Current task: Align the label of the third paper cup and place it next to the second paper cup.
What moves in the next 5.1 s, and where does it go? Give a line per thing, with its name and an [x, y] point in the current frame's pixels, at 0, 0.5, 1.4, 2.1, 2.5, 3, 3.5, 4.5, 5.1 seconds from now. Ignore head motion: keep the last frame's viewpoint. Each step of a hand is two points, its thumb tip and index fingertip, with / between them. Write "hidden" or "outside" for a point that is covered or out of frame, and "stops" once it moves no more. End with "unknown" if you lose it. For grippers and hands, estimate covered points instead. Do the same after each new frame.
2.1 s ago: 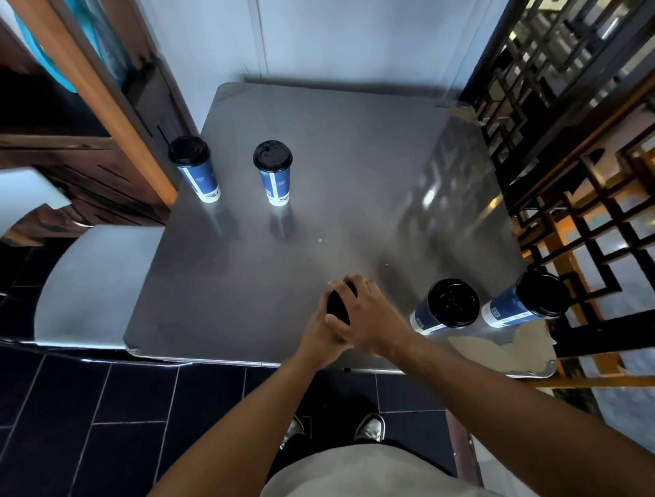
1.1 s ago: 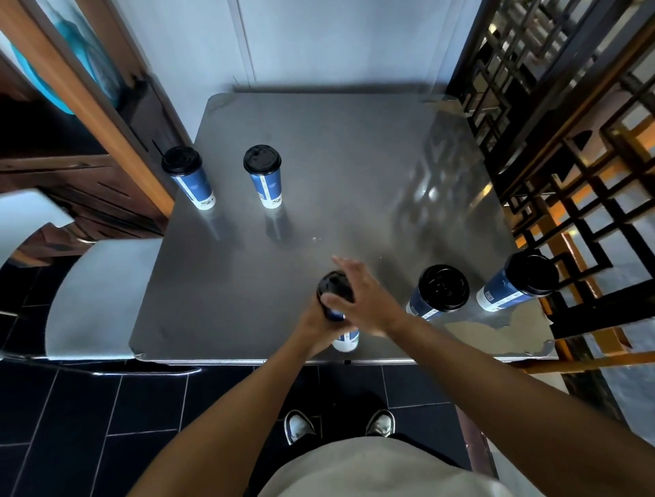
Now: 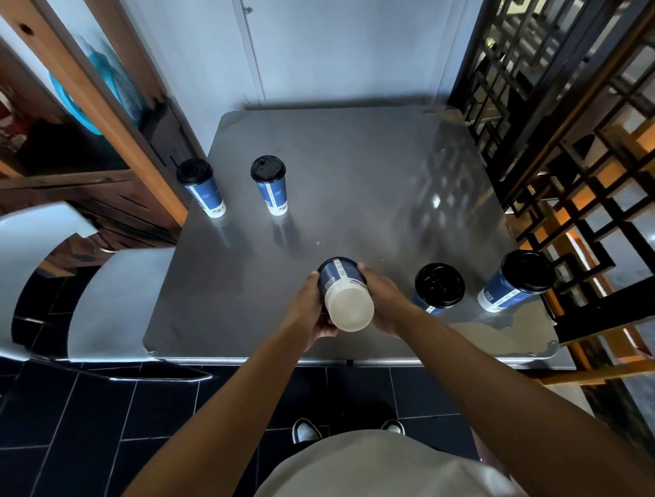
blue paper cup with black lid: [345, 294] [341, 292] [343, 291] [336, 281] [340, 282] [339, 279] [333, 277] [332, 271] [334, 279]
left hand: [318, 274]/[341, 291] [327, 262]/[348, 290] [330, 262]/[344, 277] [318, 264]/[336, 277] [322, 257]/[341, 269] [318, 260]/[335, 271] [316, 258]/[333, 270] [317, 260]/[332, 268] [321, 250]/[338, 261]
right hand: [360, 266]/[344, 279] [357, 263]/[345, 281] [353, 255]/[343, 273] [355, 258]/[346, 269] [354, 251]/[344, 265] [350, 248]/[342, 257] [356, 242]/[344, 257] [355, 248]/[346, 262] [349, 245]/[338, 258]

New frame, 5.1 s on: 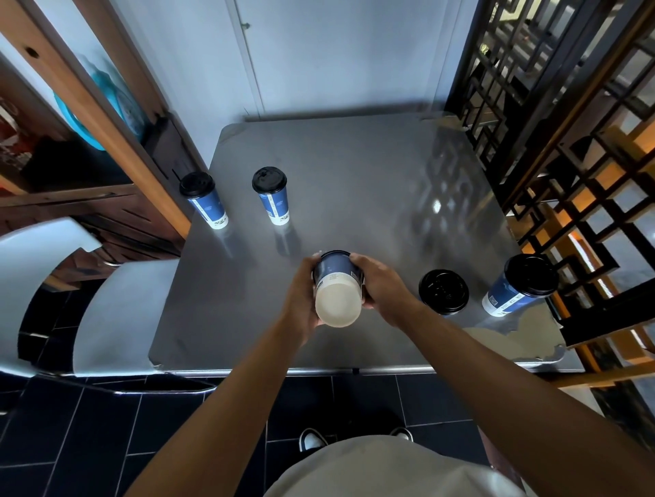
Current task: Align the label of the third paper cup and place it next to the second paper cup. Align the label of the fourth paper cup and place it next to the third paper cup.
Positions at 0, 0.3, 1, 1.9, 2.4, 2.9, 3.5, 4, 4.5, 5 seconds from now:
blue paper cup with black lid: [338, 288] [342, 279] [345, 290] [333, 283] [331, 259] [350, 181] [343, 181] [344, 186] stops
left hand: [324, 260]/[342, 271] [318, 274]/[325, 276] [329, 266]/[334, 272] [316, 267]/[314, 256] [321, 265]/[327, 247] [345, 204]/[337, 188] [339, 199]/[329, 186] [334, 204]/[323, 191] [337, 244]/[344, 236] [412, 316]/[416, 259]
right hand: [351, 254]/[341, 268] [360, 267]/[351, 272] [351, 253]/[349, 251] [349, 260]/[345, 265] [335, 265]/[339, 243] [347, 204]/[356, 183] [341, 203]/[347, 183] [348, 211]/[356, 186] [388, 219]/[395, 208] [466, 264]/[467, 257]

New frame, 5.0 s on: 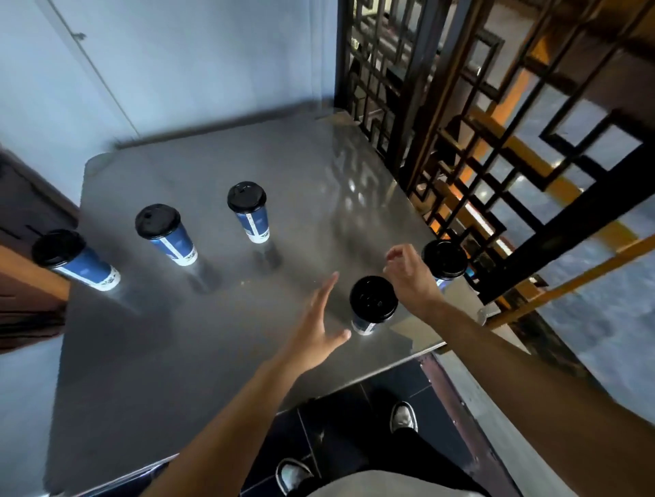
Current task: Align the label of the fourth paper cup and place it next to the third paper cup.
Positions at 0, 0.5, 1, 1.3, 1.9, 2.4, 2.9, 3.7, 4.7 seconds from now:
blue paper cup with black lid: [372, 304] [370, 307] [372, 315] [364, 316] [364, 315] [336, 311] [361, 342] [362, 316] [353, 310]
left hand: [350, 334]/[339, 275] [381, 323]/[366, 282] [338, 272]/[356, 287] [328, 280]/[356, 301] [352, 285]/[371, 297] [334, 290]/[362, 302] [362, 309]/[365, 323] [393, 339]/[357, 308] [377, 329]/[352, 306]
right hand: [387, 268]/[386, 260] [387, 295]/[387, 288] [370, 271]/[360, 286] [371, 272]/[361, 296] [375, 274]/[370, 300] [375, 280]/[361, 283] [364, 283]/[370, 296] [361, 301]/[353, 295] [346, 318]/[345, 296]

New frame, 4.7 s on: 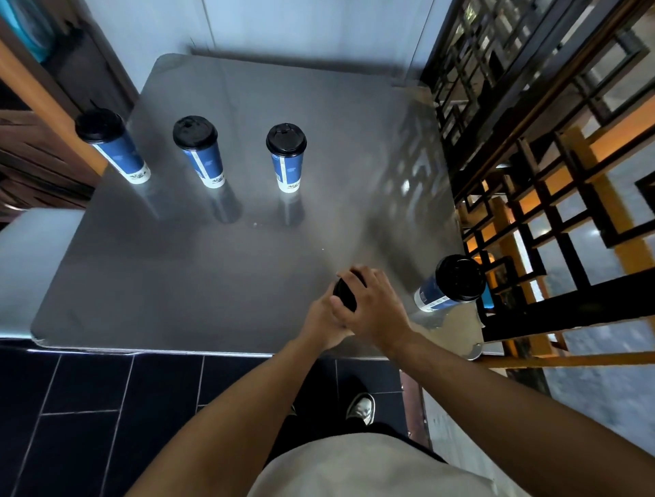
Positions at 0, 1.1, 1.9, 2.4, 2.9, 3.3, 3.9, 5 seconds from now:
blue paper cup with black lid: [348, 292] [349, 321] [347, 299] [350, 300] [356, 302] [355, 299] [353, 296] [353, 293]
left hand: [362, 319]/[349, 287] [372, 302]/[342, 259] [332, 261]/[350, 276] [337, 254]/[351, 279] [350, 264]/[348, 278] [344, 263]/[349, 282] [340, 269]/[357, 291] [340, 268]/[360, 289]
right hand: [333, 296]/[343, 275] [365, 238]/[357, 263] [351, 262]/[344, 271] [354, 262]/[349, 271] [361, 263]/[348, 273] [360, 264]/[347, 275] [366, 264]/[347, 274] [367, 256]/[350, 265]

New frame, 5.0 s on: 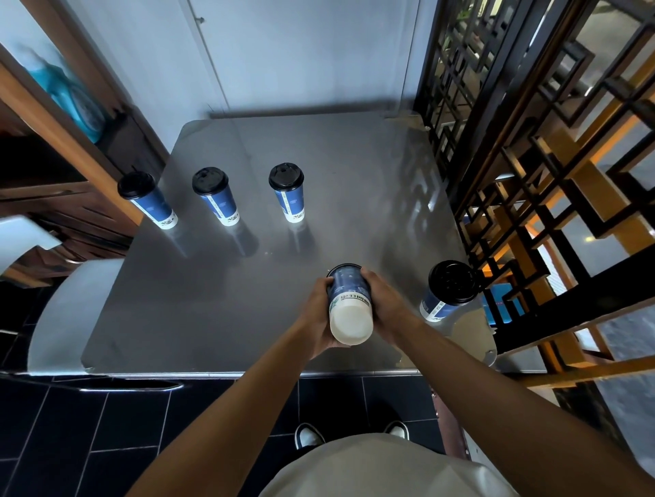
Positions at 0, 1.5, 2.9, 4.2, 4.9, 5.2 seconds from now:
blue paper cup with black lid: [349, 303] [348, 305] [344, 292] [343, 296] [330, 280] [341, 240]
left hand: [334, 280]/[353, 299] [340, 272]/[350, 292] [327, 278]/[344, 291] [326, 269]/[344, 281] [323, 301]/[320, 279] [336, 267]/[325, 240]
right hand: [357, 268]/[347, 279] [362, 264]/[354, 280] [364, 272]/[355, 277] [359, 270]/[348, 280] [337, 303]/[341, 277] [340, 267]/[351, 240]

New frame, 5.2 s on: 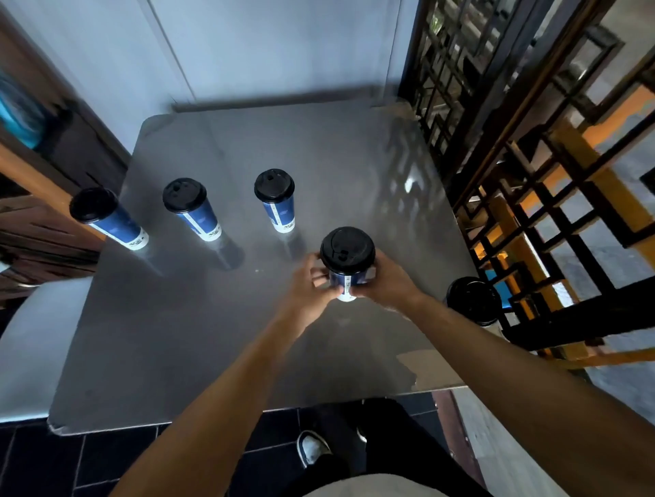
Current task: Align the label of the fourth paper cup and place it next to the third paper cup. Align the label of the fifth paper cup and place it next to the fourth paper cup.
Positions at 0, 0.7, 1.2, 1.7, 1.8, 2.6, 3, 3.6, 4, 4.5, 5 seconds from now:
blue paper cup with black lid: [347, 261] [350, 192] stops
blue paper cup with black lid: [473, 301] [473, 301] [473, 301] [473, 301] [473, 301] [473, 301] [472, 314] [457, 329] [453, 329] [458, 328] [444, 341]
left hand: [344, 293]/[328, 261] [348, 213]/[341, 193] [345, 213]/[341, 196] [340, 240]/[321, 224] [346, 251]/[329, 234] [447, 329]/[475, 284] [476, 326]/[474, 292] [457, 298]/[452, 302] [454, 300]/[454, 315] [484, 311]/[449, 299] [461, 349]/[418, 287]
right hand: [348, 293]/[356, 257] [356, 214]/[360, 190] [355, 215]/[356, 192] [393, 219]/[392, 200] [409, 220]/[408, 207] [500, 305]/[501, 288] [501, 334]/[485, 296] [469, 290]/[463, 302] [465, 294]/[457, 305] [473, 295]/[453, 307] [473, 291]/[463, 302]

